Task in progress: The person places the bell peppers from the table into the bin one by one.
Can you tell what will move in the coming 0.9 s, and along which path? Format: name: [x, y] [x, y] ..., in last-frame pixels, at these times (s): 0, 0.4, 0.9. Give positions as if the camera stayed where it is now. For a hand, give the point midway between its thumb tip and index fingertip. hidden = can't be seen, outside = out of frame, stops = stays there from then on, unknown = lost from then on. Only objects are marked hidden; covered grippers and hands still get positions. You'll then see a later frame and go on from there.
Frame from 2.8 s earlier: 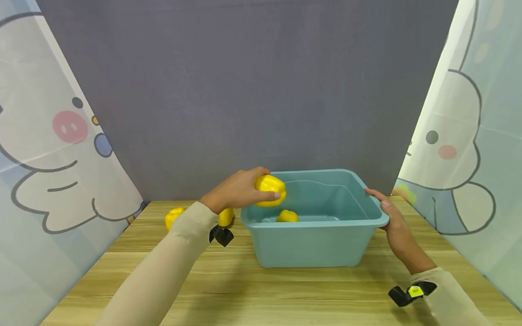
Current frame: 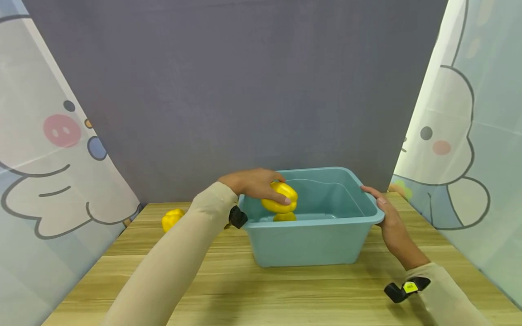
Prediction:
yellow bell pepper: [280, 197] [294, 207] [312, 219]

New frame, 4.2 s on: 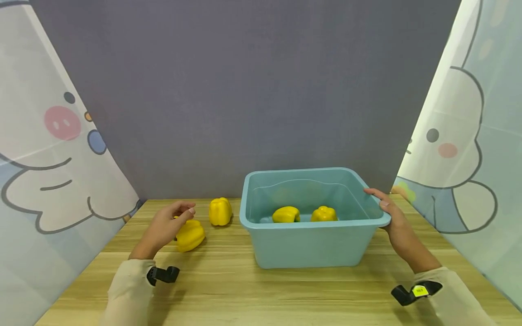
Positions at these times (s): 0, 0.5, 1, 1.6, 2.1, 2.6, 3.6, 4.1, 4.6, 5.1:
left hand: [190, 210] [182, 214] [178, 221] [178, 227] [185, 229] [190, 232] stops

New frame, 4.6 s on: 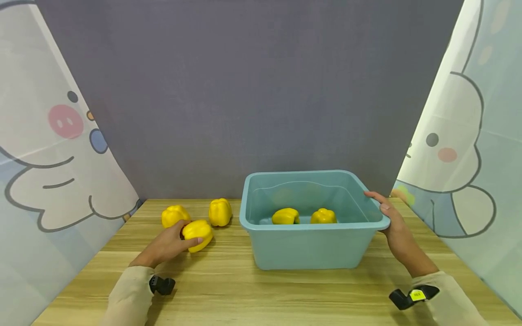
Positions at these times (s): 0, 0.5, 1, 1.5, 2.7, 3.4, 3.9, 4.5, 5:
yellow bell pepper: [197, 235] [199, 234] [205, 231] [208, 228] [215, 218] [219, 213] [221, 208] [221, 203] [224, 198]
left hand: [190, 235] [193, 234] [199, 230] [204, 227] [211, 218] [216, 214] [216, 209] [217, 204] [220, 198]

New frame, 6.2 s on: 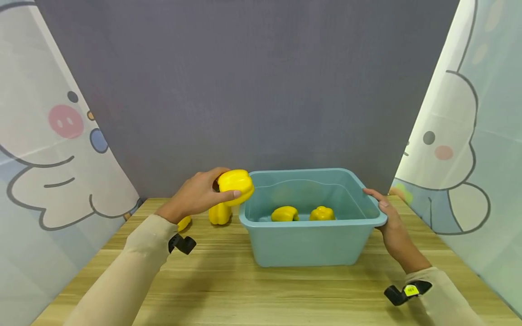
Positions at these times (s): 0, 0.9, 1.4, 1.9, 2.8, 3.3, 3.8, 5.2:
yellow bell pepper: [236, 187] [247, 188] [252, 188] [263, 188] [278, 184] [283, 188] [284, 193] hidden
left hand: [234, 185] [245, 187] [252, 190] [261, 191] [278, 185] [285, 190] [286, 195] unknown

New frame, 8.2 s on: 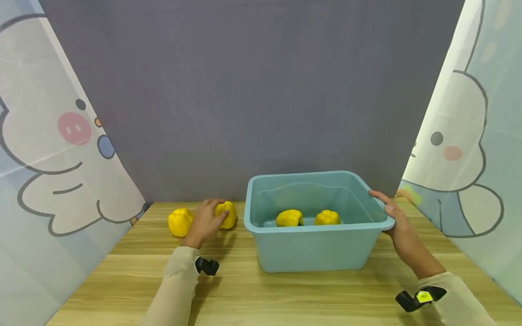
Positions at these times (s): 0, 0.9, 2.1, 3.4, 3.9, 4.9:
left hand: [223, 209] [223, 214] [221, 218] [219, 221] [223, 221] [223, 217]

